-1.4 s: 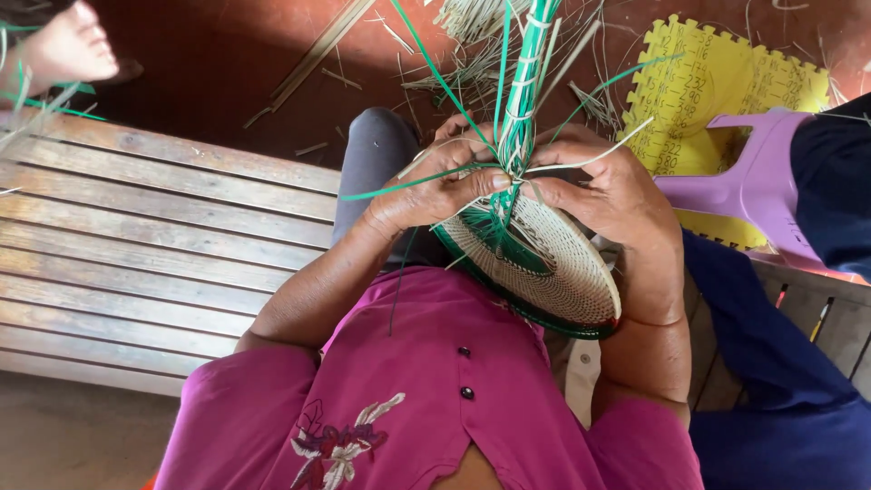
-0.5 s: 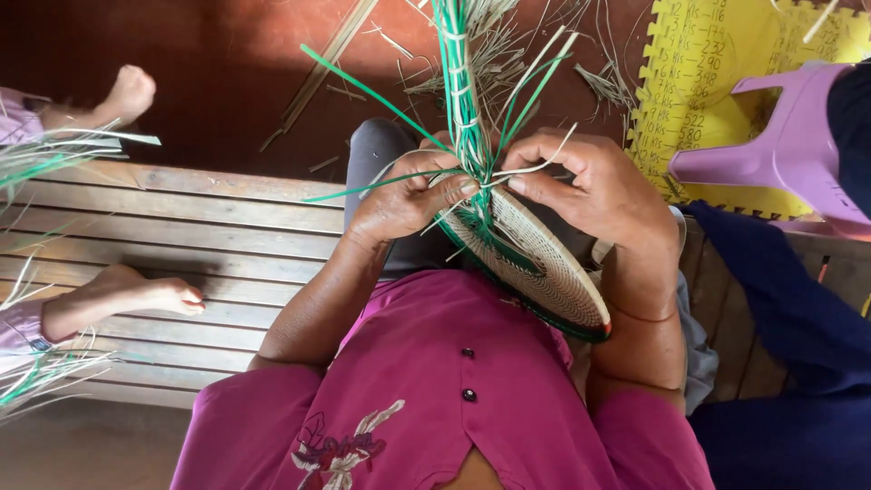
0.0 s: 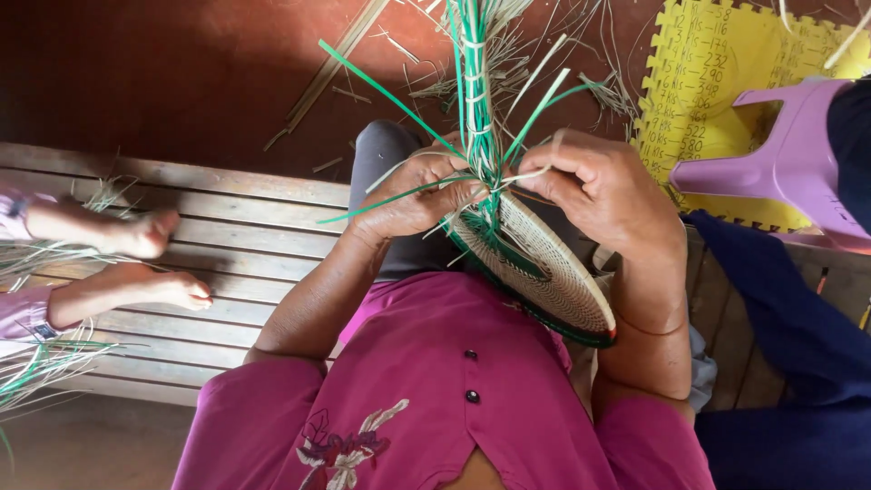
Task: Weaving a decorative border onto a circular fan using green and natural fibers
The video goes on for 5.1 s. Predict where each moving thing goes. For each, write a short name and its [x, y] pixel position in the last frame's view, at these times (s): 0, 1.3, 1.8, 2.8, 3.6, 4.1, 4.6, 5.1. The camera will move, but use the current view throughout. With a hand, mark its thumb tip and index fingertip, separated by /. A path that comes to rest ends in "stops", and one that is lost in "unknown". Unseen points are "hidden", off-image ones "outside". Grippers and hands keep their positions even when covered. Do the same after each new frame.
round green and natural woven fan with fiber handle: [524, 259] [503, 234] [500, 235] [483, 229] [481, 226] [482, 225] [477, 225] [490, 229]
left hand: [488, 190]/[495, 184] [499, 155]/[497, 164] [510, 154]/[497, 166] [510, 153]/[517, 162] [514, 148]/[490, 162] [514, 157]/[508, 156] [501, 151]/[492, 159] [505, 157]/[495, 155]
right hand: [519, 178]/[512, 172] outside/[601, 473] [553, 226]/[548, 236] [516, 161]/[516, 156] [532, 140]/[537, 136] [532, 135]/[540, 130] [486, 185]/[488, 183] [518, 169]/[506, 161]

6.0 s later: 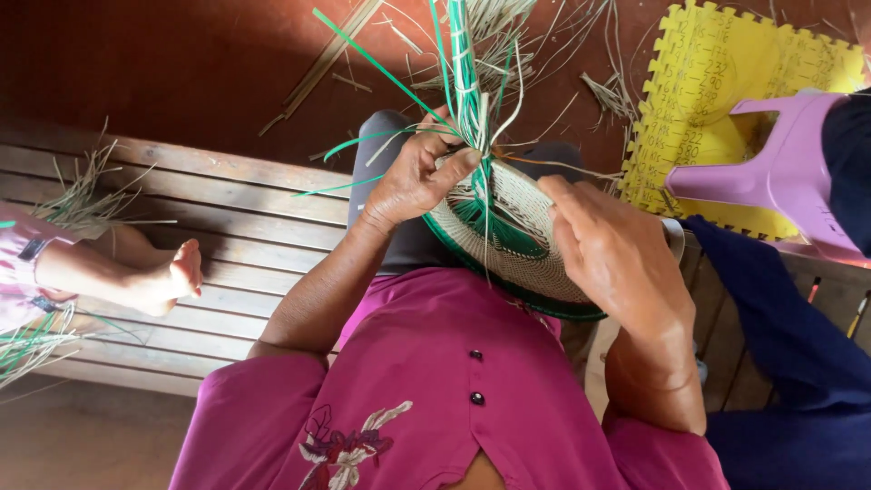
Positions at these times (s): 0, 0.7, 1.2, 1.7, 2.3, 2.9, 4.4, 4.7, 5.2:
round green and natural woven fan with fiber handle: [510, 234] [515, 251] [517, 250] [520, 250] [486, 232] [502, 253] [487, 240] [496, 251] [497, 246]
left hand: [477, 160]/[475, 154] [470, 173]/[439, 198] [472, 171]/[459, 182] [480, 170]/[450, 189] [495, 168]/[456, 194] [497, 173]/[457, 191] [501, 168]/[464, 188] [507, 166]/[471, 184] [509, 166]/[473, 184]
right hand: [558, 206]/[542, 183] [542, 179]/[532, 166] [517, 169]/[506, 153] [518, 170]/[515, 165] [507, 251]/[492, 245] [506, 215]/[546, 168] [503, 237]/[482, 234] [506, 228]/[535, 173] [508, 187]/[536, 179]

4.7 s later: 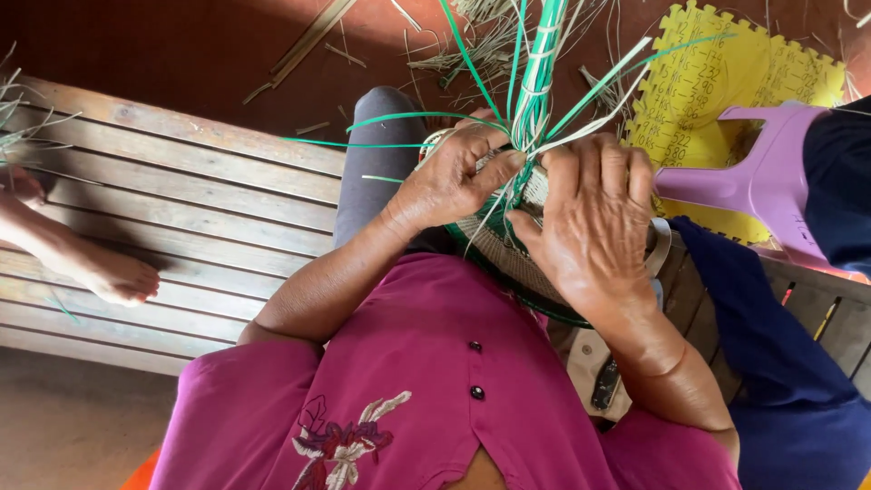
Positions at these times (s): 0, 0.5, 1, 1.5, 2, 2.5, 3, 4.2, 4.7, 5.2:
round green and natural woven fan with fiber handle: [504, 242] [507, 237] [521, 241] [532, 241] [502, 243] [518, 246] [534, 247] [535, 243] [526, 244] [527, 208]
left hand: [523, 156]/[483, 171] [526, 156]/[486, 172] [525, 159]/[489, 175] [523, 159]/[500, 176] [524, 157]/[482, 174] [522, 163]/[487, 174] [519, 168]/[525, 167] [527, 161]/[505, 176] [528, 159]/[505, 180] [530, 168]/[500, 168]
right hand: [513, 219]/[550, 165] [522, 177]/[553, 171] [549, 175]/[562, 195] [616, 181]/[557, 187] [516, 199]/[542, 184] [539, 170]/[556, 180] [558, 130]/[591, 145] [568, 163]/[569, 138] [539, 180]/[535, 186] [487, 252]/[473, 243]

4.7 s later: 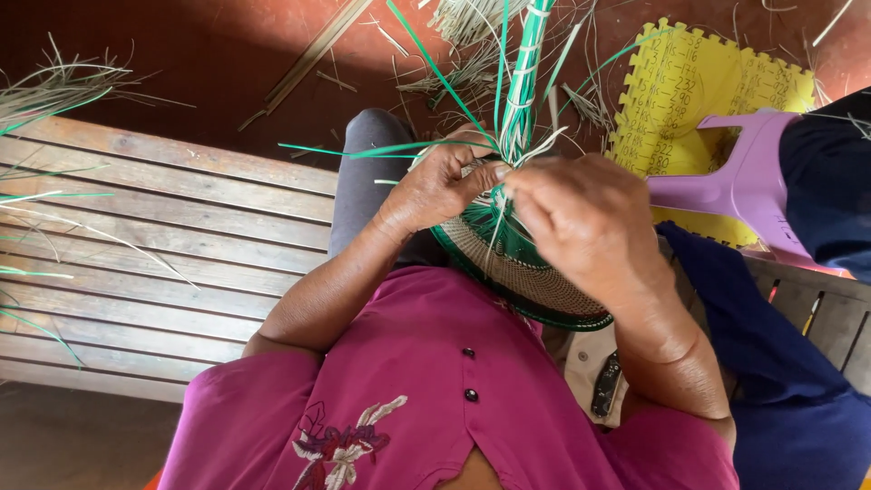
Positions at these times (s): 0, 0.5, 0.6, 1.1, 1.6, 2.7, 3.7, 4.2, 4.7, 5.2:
round green and natural woven fan with fiber handle: [510, 245] [510, 211] [502, 211] [503, 246] [498, 247] [519, 243] [513, 249] [522, 244] [509, 229] [488, 188]
left hand: [509, 166]/[489, 187] [510, 174]/[482, 175] [497, 176]/[511, 156] [490, 182]/[502, 183] [493, 177]/[482, 194] [503, 166]/[526, 159] [521, 167]/[530, 158] [507, 161]/[473, 182] [485, 134]/[486, 146] [461, 130]/[463, 108]
right hand: [517, 183]/[513, 188] [473, 254]/[460, 246] [496, 261]/[473, 251] [523, 210]/[521, 192] [497, 199]/[525, 192] [532, 177]/[532, 171] [523, 195]/[522, 189] [504, 138]/[492, 151] [540, 158]/[503, 152] [448, 241]/[445, 213]

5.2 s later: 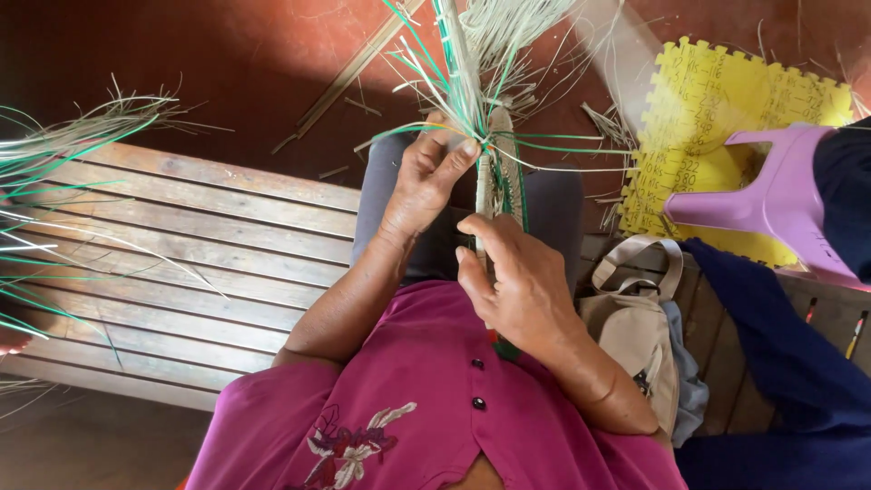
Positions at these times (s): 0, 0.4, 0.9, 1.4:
round green and natural woven fan with fiber handle: [501, 197] [510, 209] [524, 242] [524, 240]
left hand: [475, 144]/[477, 123] [505, 142]/[518, 157] [527, 138]/[534, 153] [523, 145]/[541, 135]
right hand: [462, 247]/[458, 221] [464, 257]/[468, 245] [600, 157]/[592, 141] [560, 140]/[560, 145]

